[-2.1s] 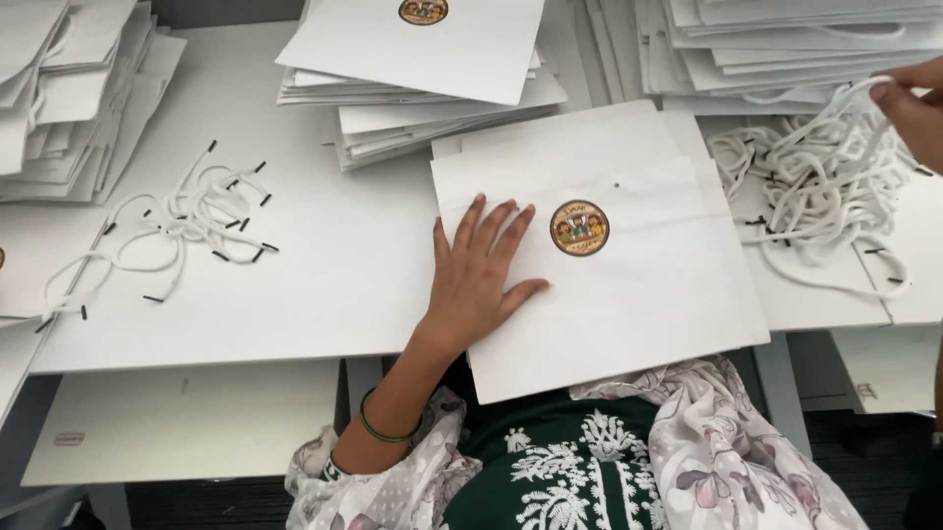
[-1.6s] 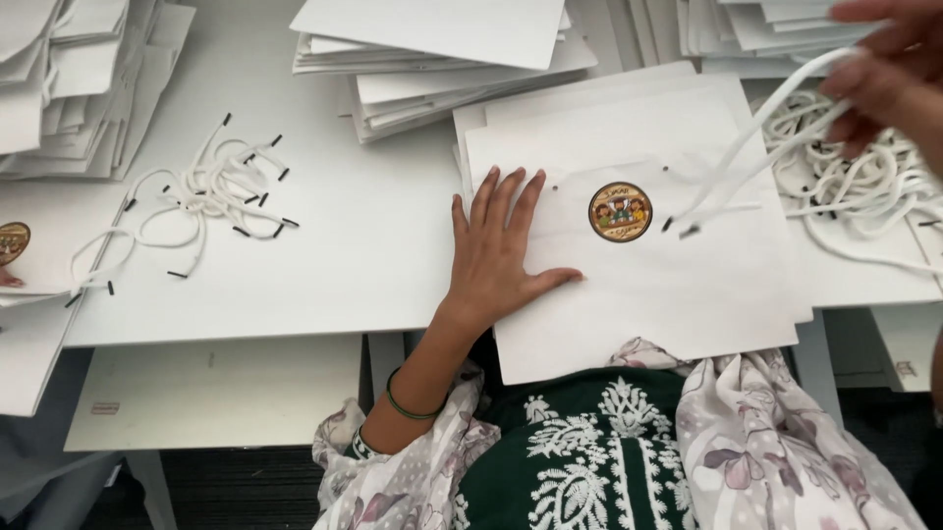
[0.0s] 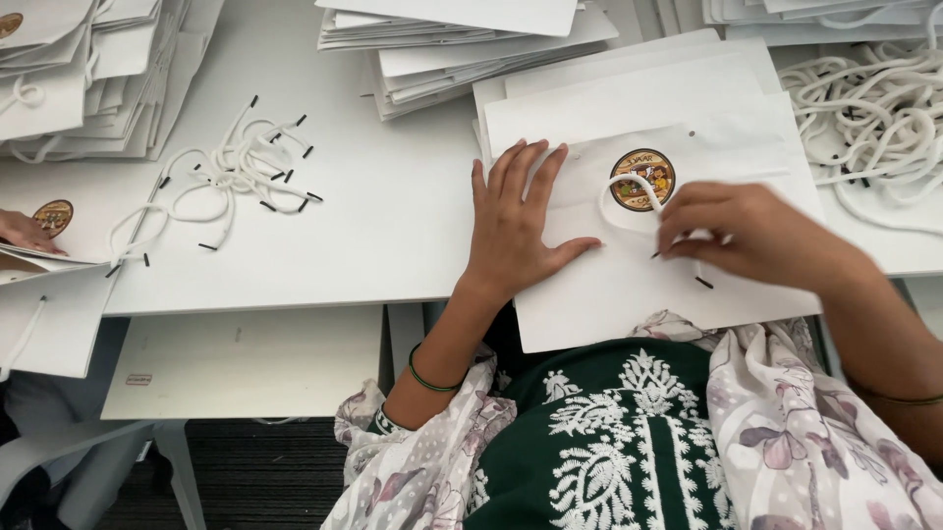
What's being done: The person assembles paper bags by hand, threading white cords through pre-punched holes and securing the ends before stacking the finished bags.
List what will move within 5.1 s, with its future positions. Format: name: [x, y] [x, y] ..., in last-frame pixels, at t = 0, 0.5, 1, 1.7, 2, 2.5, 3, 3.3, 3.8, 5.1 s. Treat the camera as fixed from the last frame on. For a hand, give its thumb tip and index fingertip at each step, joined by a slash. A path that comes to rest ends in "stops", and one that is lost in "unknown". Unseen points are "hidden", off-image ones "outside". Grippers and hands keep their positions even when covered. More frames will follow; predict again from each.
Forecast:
white cord with black tips: [622, 199] hidden hidden [562, 135] [573, 132] [572, 128] [570, 134] [565, 138] [564, 130] [595, 114]
left hand: [598, 247]/[559, 150] [592, 229]/[574, 196] [594, 219]/[586, 164] [592, 215]/[575, 191] [593, 216]/[576, 192] [591, 217]/[577, 195] [591, 220]/[577, 195] [596, 223]/[579, 196] [597, 216]/[578, 193] [567, 205]/[558, 230]

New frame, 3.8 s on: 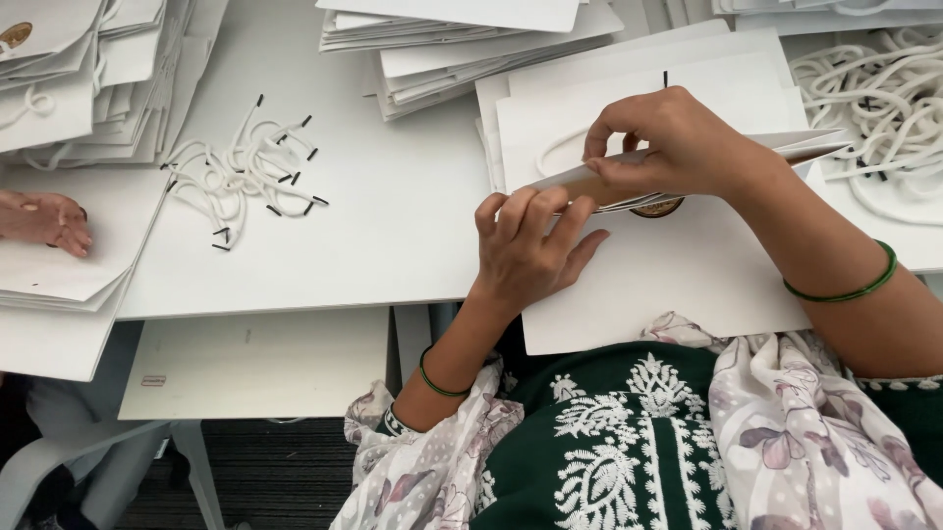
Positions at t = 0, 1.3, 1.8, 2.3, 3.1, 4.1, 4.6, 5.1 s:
white cord with black tips: [567, 140] [600, 121] [597, 119] [654, 147] [662, 148] [662, 143] [675, 136] [652, 138]
left hand: [603, 227]/[583, 204] [572, 216]/[564, 242] [588, 218]/[570, 230] [571, 213]/[565, 230] [581, 219]/[569, 219] [593, 224]/[565, 227] stops
right hand: [598, 165]/[598, 153] [678, 92]/[664, 75] [666, 86]/[661, 80] [750, 132]/[733, 128] [762, 133]/[743, 134] [740, 156]/[733, 134] [758, 131]/[752, 123] [747, 132]/[728, 127]

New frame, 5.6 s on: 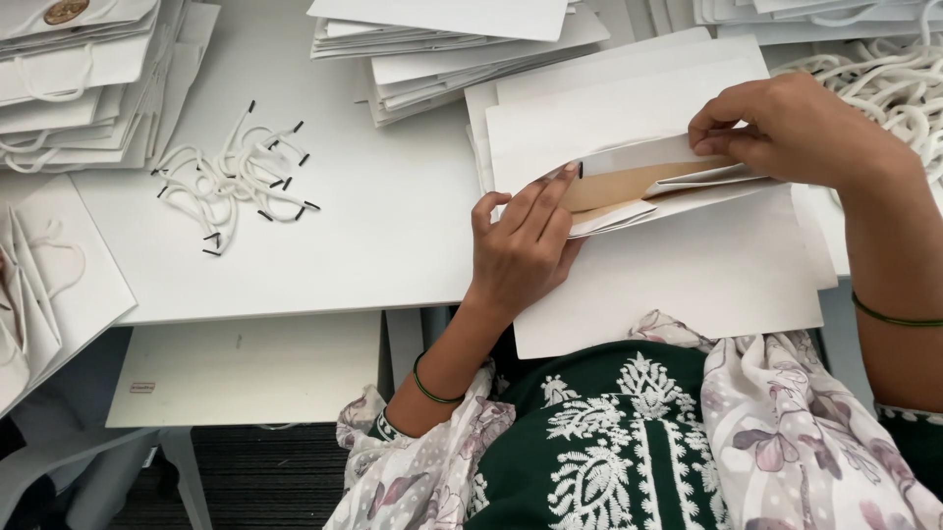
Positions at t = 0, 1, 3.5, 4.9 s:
white paper bag with round logo: [657, 231] [652, 229] [673, 239] [673, 249]
white cord with black tips: [637, 141] hidden [741, 112] [743, 124]
left hand: [577, 228]/[555, 230] [578, 226]/[555, 227] [571, 204]/[553, 166] [584, 211]/[589, 174]
right hand: [711, 145]/[702, 132] [696, 132]/[708, 140] unknown

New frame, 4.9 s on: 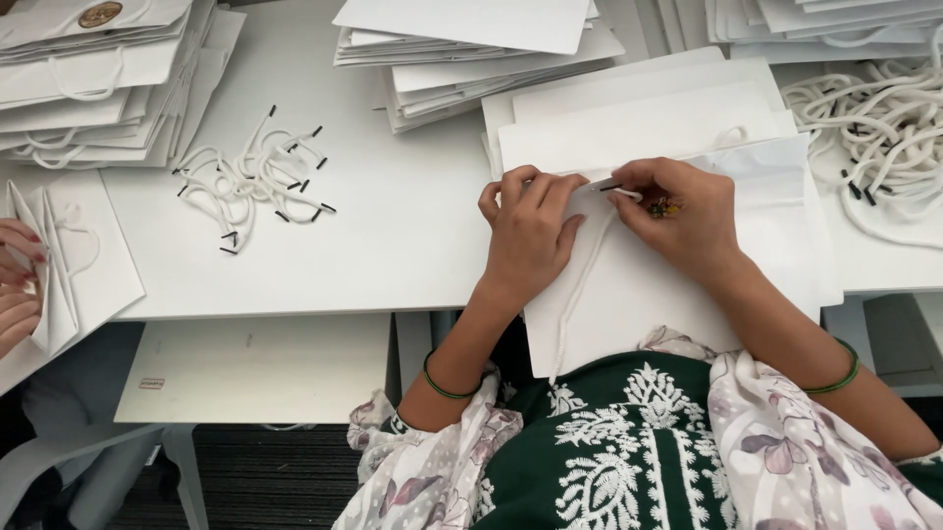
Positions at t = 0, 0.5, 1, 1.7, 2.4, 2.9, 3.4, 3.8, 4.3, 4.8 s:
white cord with black tips: [582, 277] [584, 277] [566, 287] [609, 269] [656, 211] [692, 218] [671, 261] stops
left hand: [579, 216]/[584, 180] [584, 194]/[588, 181] [578, 197]/[596, 176] [583, 190]/[581, 154] [620, 216]/[610, 241] [624, 248]/[590, 255] [626, 258]/[608, 209] [626, 255]/[616, 172] [626, 252]/[617, 207] [626, 251]/[616, 210]
right hand: [615, 196]/[623, 185] [612, 187]/[613, 185] [601, 190]/[605, 187] [610, 193]/[618, 180] [743, 134]/[734, 133] [809, 160]/[784, 158] [733, 169]/[760, 163] [741, 171]/[753, 176] [721, 180]/[744, 177] [717, 179]/[722, 165]

